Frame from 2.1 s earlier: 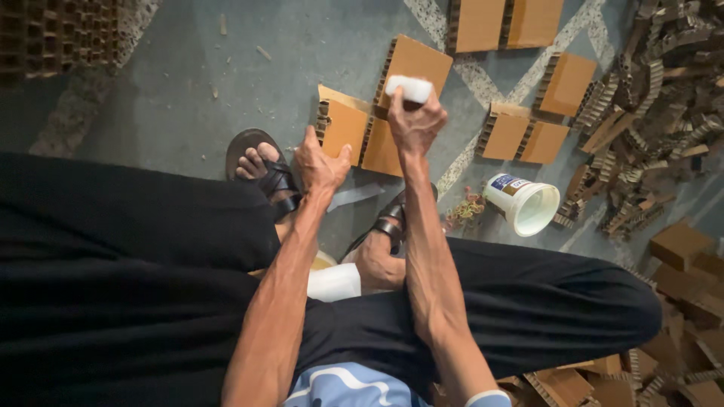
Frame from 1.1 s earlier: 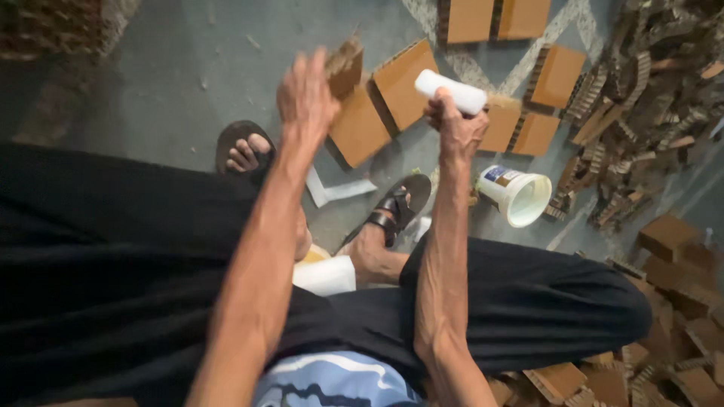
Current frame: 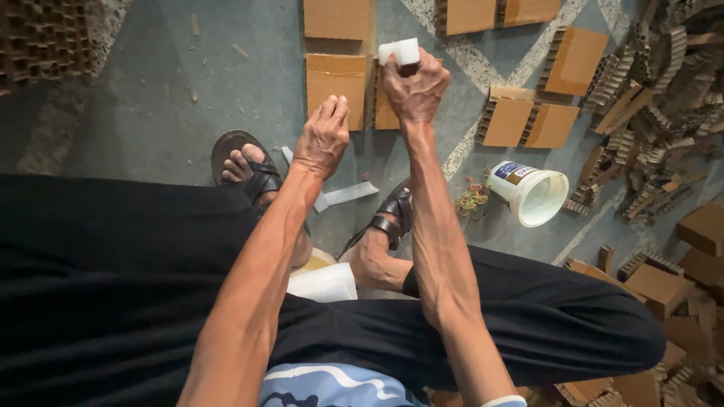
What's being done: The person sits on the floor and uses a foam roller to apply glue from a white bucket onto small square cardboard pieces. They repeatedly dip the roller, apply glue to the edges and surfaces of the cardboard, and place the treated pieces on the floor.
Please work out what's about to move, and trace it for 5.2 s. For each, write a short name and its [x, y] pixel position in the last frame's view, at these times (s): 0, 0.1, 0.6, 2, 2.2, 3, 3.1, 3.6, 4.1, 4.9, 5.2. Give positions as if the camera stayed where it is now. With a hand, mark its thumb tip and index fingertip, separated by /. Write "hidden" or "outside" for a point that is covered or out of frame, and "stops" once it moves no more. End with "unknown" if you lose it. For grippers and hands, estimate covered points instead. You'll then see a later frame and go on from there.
white foam roller: [399, 52] [395, 76] [414, 93] [416, 126] [453, 133] [456, 140] [455, 138] [509, 151] [527, 209] [535, 184] [475, 112]
three-panel honeycomb cardboard piece: [355, 68] [355, 68] [355, 68] [357, 65] [384, 70] [417, 88] stops
three-panel honeycomb cardboard piece: hidden hidden hidden hidden outside outside outside outside outside outside [402, 57]
left hand: [339, 125]/[342, 105] [338, 125]/[342, 105] [340, 123]/[343, 106] [333, 128]/[330, 106] [368, 156]/[361, 131] outside outside [264, 38]/outside [220, 21]/outside [286, 21]/outside [371, 72]/[345, 28]
right hand: [392, 56]/[399, 59] [387, 74]/[396, 78] [404, 97]/[409, 94] [408, 124]/[410, 126] [453, 129]/[449, 130] [449, 137]/[460, 135] [446, 135]/[461, 136] [502, 151]/[515, 156] [524, 210]/[532, 216] [550, 191]/[537, 186] [472, 125]/[484, 103]

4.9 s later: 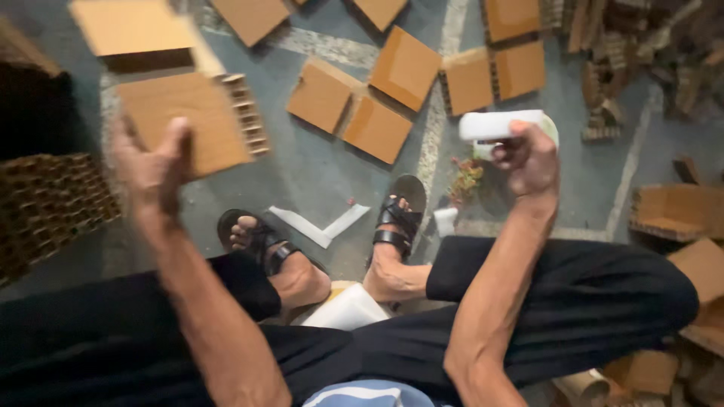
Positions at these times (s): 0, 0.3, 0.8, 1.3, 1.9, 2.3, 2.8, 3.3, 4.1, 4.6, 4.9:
white foam roller: [501, 125] [339, 114] [315, 80] [339, 67] [349, 62] [358, 65] [458, 107] [545, 141] [473, 113] [386, 34] [385, 68]
three-panel honeycomb cardboard piece: [181, 90] [251, 110] [254, 110] [272, 101] [280, 92] [288, 91] [278, 75] [298, 91] [309, 114] [317, 123] [315, 123]
left hand: [180, 129]/[130, 103] [242, 133]/[213, 111] [242, 146]/[221, 121] [253, 134]/[237, 107] [255, 121]/[246, 96] [263, 122]/[255, 99] [252, 125]/[239, 98] [271, 133]/[252, 98] [300, 126]/[250, 78] [311, 139]/[259, 84] [308, 139]/[258, 84]
right hand: [518, 125]/[507, 125] [340, 128]/[346, 102] [306, 85]/[314, 75] [330, 76]/[341, 71] [343, 75]/[349, 71] [348, 72]/[351, 78] [456, 121]/[455, 108] [536, 145]/[551, 149] [478, 115]/[474, 115] [372, 42]/[390, 42] [377, 78]/[386, 66]

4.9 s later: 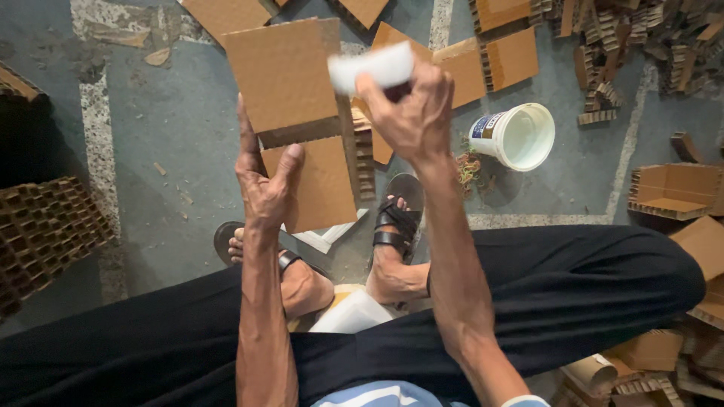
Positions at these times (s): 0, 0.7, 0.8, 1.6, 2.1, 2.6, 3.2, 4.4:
white foam roller: [371, 68] [386, 108] [399, 53] [376, 93] [381, 111] [384, 136] [392, 118] [583, 136]
three-panel honeycomb cardboard piece: [304, 130] [311, 136] [314, 139] [305, 137] [305, 135] [300, 136] [304, 141] [271, 117]
left hand: [299, 146]/[244, 95] [302, 151]/[261, 99] [306, 155]/[271, 101] [295, 152]/[278, 112] [297, 152]/[276, 110] [290, 153]/[273, 114] [299, 159]/[277, 112] [213, 137]/[246, 103]
right hand: [364, 79]/[372, 66] [383, 116]/[394, 108] [392, 58]/[419, 63] [379, 104]/[368, 72] [381, 123]/[376, 92] [394, 145]/[375, 111] [399, 133]/[388, 101] [579, 139]/[618, 134]

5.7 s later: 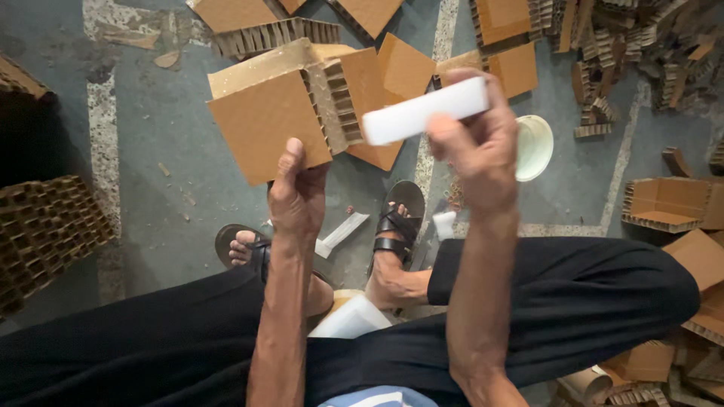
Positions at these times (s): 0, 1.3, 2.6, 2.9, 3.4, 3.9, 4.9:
white foam roller: [425, 111] [355, 96] [581, 129] [556, 142] [557, 134] [386, 127] [239, 144]
three-panel honeycomb cardboard piece: [294, 96] [281, 103] [206, 144] [207, 134] [221, 136] [233, 137] [235, 134]
left hand: [292, 148]/[294, 123] [280, 153]/[284, 128] [220, 185]/[196, 210] [221, 184]/[177, 217] [234, 189]/[199, 213] [238, 185]/[205, 216] [242, 177]/[214, 201]
right hand: [439, 121]/[448, 89] [341, 100]/[356, 79] [572, 125]/[593, 130] [556, 142]/[566, 140] [566, 130]/[567, 140] [388, 131]/[392, 131] [234, 151]/[244, 141]

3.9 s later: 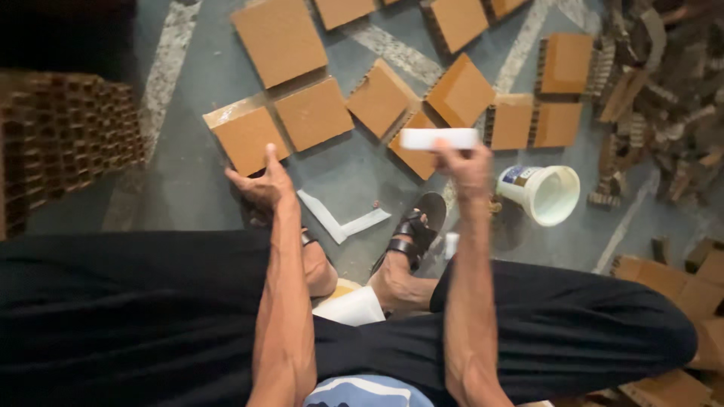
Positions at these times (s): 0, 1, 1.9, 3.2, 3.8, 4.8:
white foam roller: [439, 139] [295, 107] [273, 41] [294, 89] [237, 37] [283, 68]
three-panel honeycomb cardboard piece: [283, 99] [300, 96] [306, 88] [257, 73] stops
left hand: [271, 147]/[226, 166] [281, 140]/[243, 154] [286, 137]/[248, 147] [191, 93]/[150, 49] [196, 87]/[153, 54] [195, 84]/[148, 51]
right hand: [440, 143]/[441, 144] [289, 112]/[302, 106] [264, 43]/[278, 30] [287, 95]/[290, 82] [238, 46]/[235, 27] [278, 78]/[275, 55]

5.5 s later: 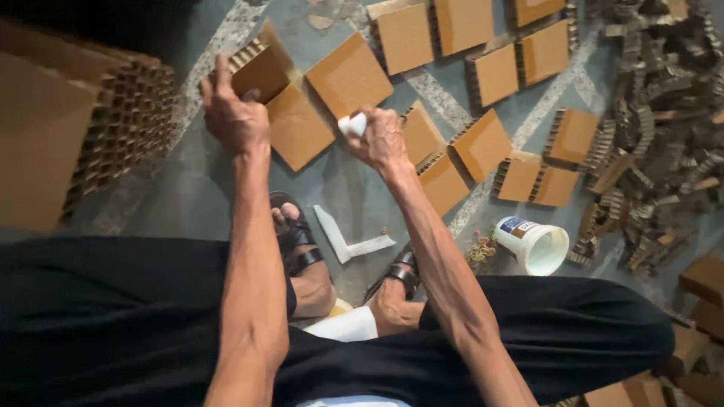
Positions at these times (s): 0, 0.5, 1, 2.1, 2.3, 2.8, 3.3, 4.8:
white foam roller: [354, 124] [528, 122] hidden [479, 272] [476, 268] [500, 271] stops
three-panel honeycomb cardboard piece: [447, 154] [447, 154] [447, 154] [447, 154] [447, 154] [447, 154] [423, 152] [426, 147]
three-panel honeycomb cardboard piece: [302, 90] [296, 93] [265, 81] [284, 63] stops
left hand: [251, 95]/[221, 59] [247, 103]/[219, 90] [232, 124]/[208, 127] [329, 151]/[343, 138] [357, 184]/[362, 150] [387, 183]/[366, 160] [404, 207]/[390, 192] [404, 120]/[391, 93]
right hand: [349, 131]/[352, 115] [541, 125]/[534, 118] outside [480, 282]/[482, 270] [479, 276]/[484, 266] [488, 243]/[495, 230] [472, 151]/[481, 130] [444, 175]/[460, 153]

